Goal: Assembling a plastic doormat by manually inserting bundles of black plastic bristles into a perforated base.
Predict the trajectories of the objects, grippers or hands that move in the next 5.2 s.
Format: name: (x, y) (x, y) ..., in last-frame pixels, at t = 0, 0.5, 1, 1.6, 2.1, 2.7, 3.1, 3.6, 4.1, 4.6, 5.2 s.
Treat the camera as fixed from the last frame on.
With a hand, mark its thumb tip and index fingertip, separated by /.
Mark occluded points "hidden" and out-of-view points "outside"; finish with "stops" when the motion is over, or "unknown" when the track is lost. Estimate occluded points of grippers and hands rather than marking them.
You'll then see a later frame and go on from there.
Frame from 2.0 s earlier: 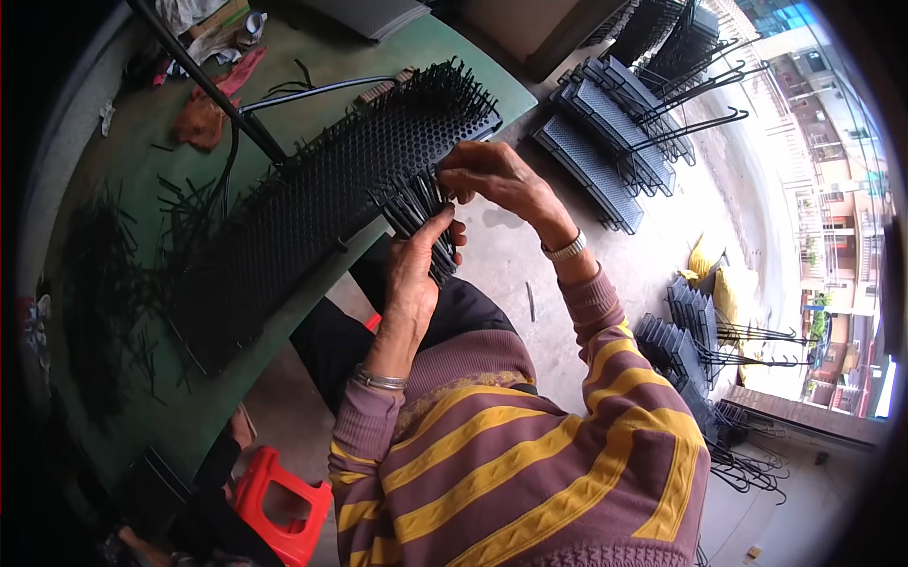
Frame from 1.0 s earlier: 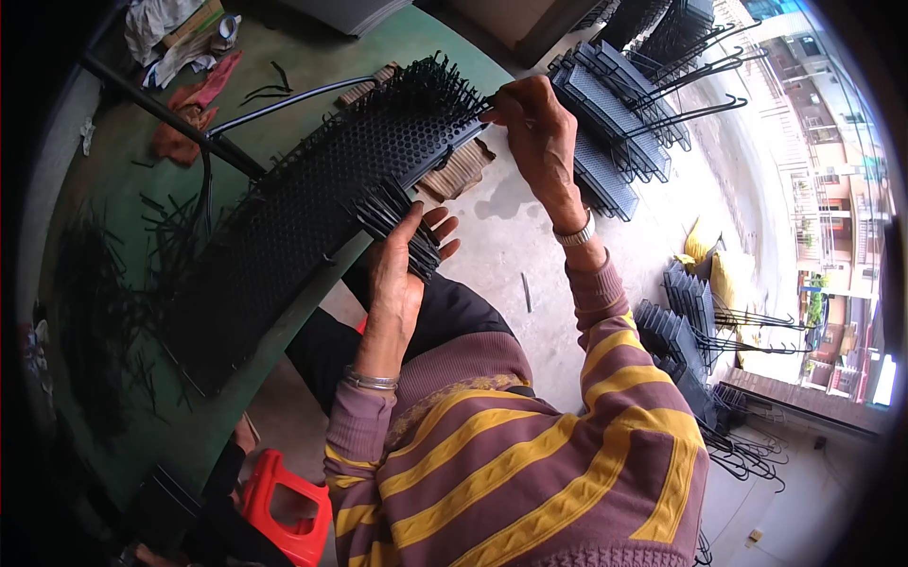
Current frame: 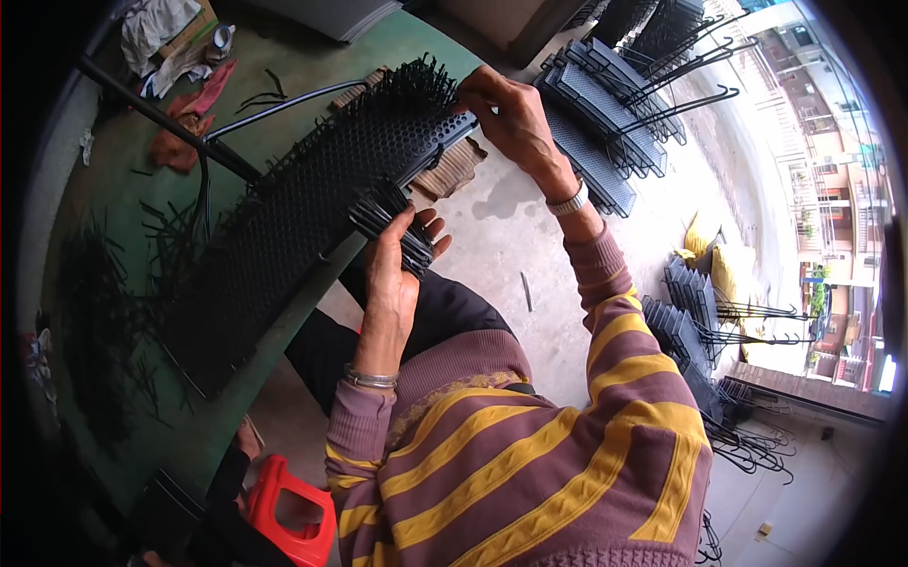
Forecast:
bundle of black plastic bristles: (390, 225) (391, 225) (396, 224) (399, 224) (411, 229) (392, 230) (394, 227) (392, 229) (380, 228) stops
left hand: (409, 208)/(415, 205) (409, 207)/(412, 209) (414, 204)/(418, 206) (424, 207)/(426, 210) (441, 221)/(442, 222) (408, 207)/(412, 211) (416, 207)/(416, 211) (422, 214)/(425, 215) (399, 203)/(406, 202) stops
right hand: (469, 93)/(469, 93) (469, 86)/(466, 88) (449, 94)/(447, 89) (446, 128)/(445, 107) (437, 182)/(433, 187) (484, 93)/(480, 94) (456, 112)/(457, 93) (418, 182)/(413, 183) (415, 78)/(413, 74) (407, 82)/(403, 77) (386, 93)/(383, 89)

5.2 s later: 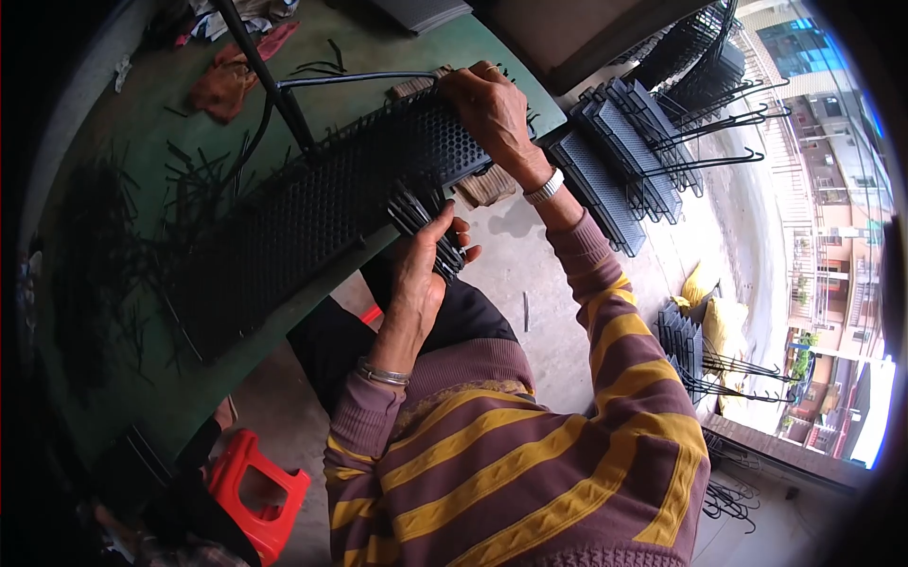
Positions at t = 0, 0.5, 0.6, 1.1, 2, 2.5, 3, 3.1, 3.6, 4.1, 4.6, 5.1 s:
right hand: (454, 93)/(452, 89) (448, 113)/(448, 88) (455, 131)/(454, 107) (458, 170)/(456, 168) (494, 90)/(496, 86) (478, 96)/(473, 84) (480, 91)/(474, 85) (478, 88)/(473, 81) (475, 103)/(470, 89) (457, 184)/(448, 175) (458, 178)/(454, 176) (460, 166)/(452, 158)

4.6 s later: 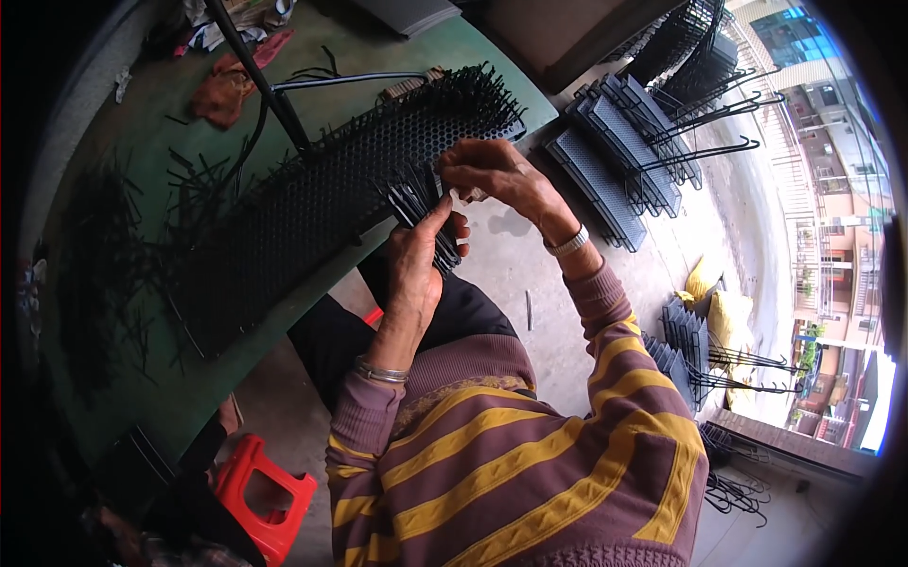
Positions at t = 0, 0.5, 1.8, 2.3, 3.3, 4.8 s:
bundle of black plastic bristles: (421, 211) (412, 212) (409, 225) (416, 221) (410, 223) (418, 220)
left hand: (449, 198)/(453, 210) (436, 189)/(447, 190) (432, 206)/(434, 217) (441, 206)/(442, 215) stops
right hand: (449, 171)/(445, 171) (450, 161)/(443, 154) (488, 93)/(489, 89) (471, 100)/(471, 93) (507, 91)/(511, 88) (502, 96)/(504, 93)

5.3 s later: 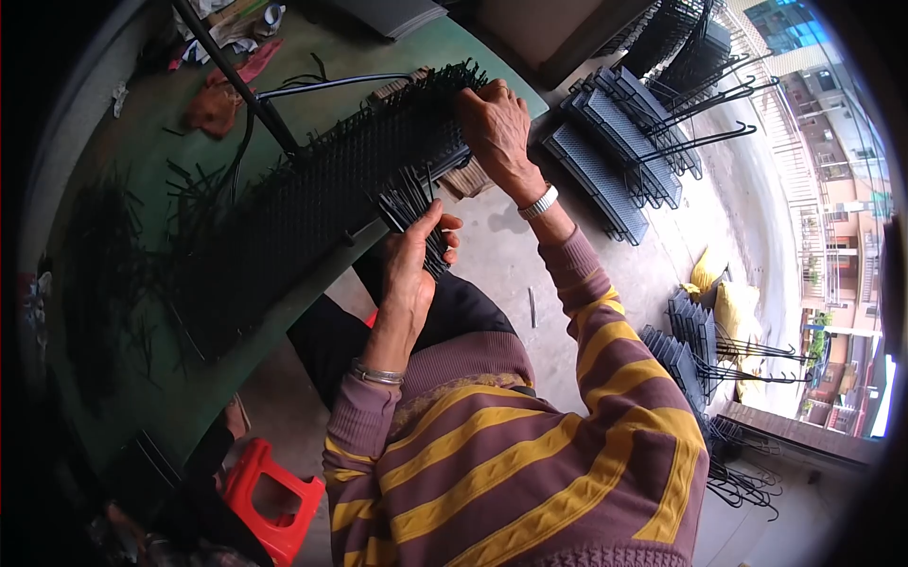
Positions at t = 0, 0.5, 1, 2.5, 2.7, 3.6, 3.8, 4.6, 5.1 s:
left hand: (436, 201)/(441, 212) (427, 201)/(430, 202) (431, 198)/(433, 200) (454, 208)/(454, 207) (458, 209)/(458, 208) (422, 201)/(429, 198) (422, 202)/(426, 201) (438, 200)/(439, 204) (449, 208)/(450, 209)
right hand: (463, 106)/(465, 100) (491, 116)/(492, 115) (492, 89)/(492, 88) (454, 169)/(449, 170) (457, 169)/(453, 177) (507, 99)/(504, 98) (500, 103)/(495, 100) (482, 109)/(482, 101) (466, 162)/(463, 162)

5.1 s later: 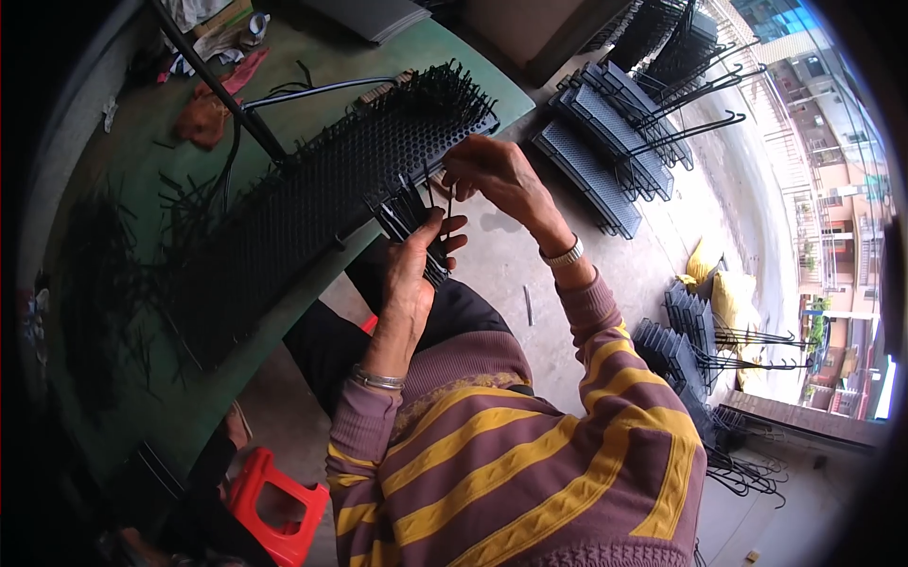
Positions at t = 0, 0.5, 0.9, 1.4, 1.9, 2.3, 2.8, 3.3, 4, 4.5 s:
bundle of black plastic bristles: (409, 224) (392, 226) (404, 219) (404, 221) (384, 222) (392, 220) (392, 223) (390, 227) (380, 210) (384, 214)
left hand: (438, 209)/(440, 210) (413, 206)/(416, 211) (436, 208)/(436, 215) (436, 206)/(438, 212) (404, 199)/(410, 203) (412, 201)/(418, 201) (413, 206)/(417, 201) (409, 205)/(413, 205) (402, 197)/(410, 196) (402, 197)/(412, 196)
right hand: (453, 162)/(450, 162) (490, 106)/(489, 101) (467, 123)/(471, 108) (425, 172)/(426, 178) (421, 142)/(422, 147) (426, 90)/(424, 86) (426, 86)/(422, 85) (403, 100)/(401, 97) (403, 103)/(405, 99) (407, 118)/(405, 96)

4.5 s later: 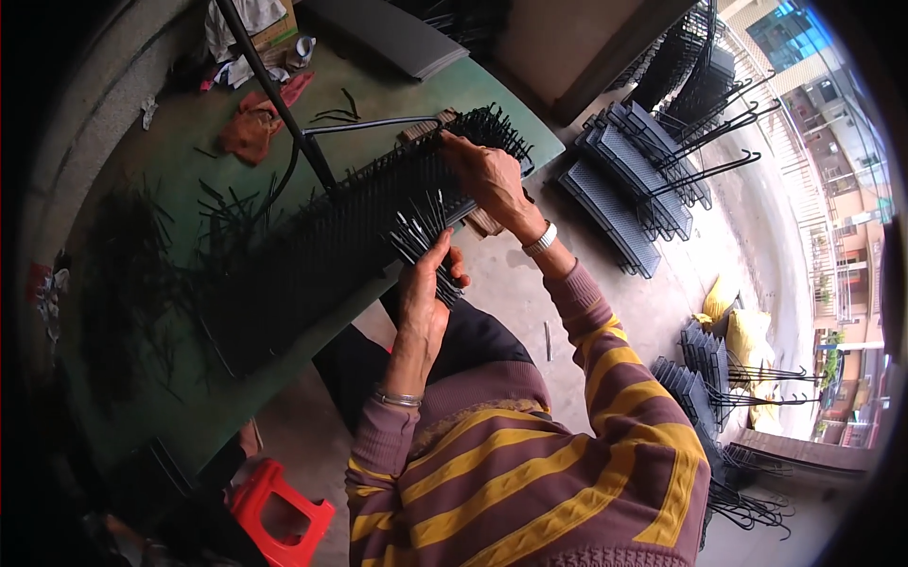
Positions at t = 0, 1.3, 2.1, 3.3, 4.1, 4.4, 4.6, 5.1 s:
right hand: (450, 156)/(449, 135) (461, 205)/(459, 208) (486, 128)/(482, 127) (478, 129)/(471, 122) (462, 141)/(452, 122) (458, 163)/(457, 133) (447, 206)/(439, 197) (465, 193)/(464, 191)

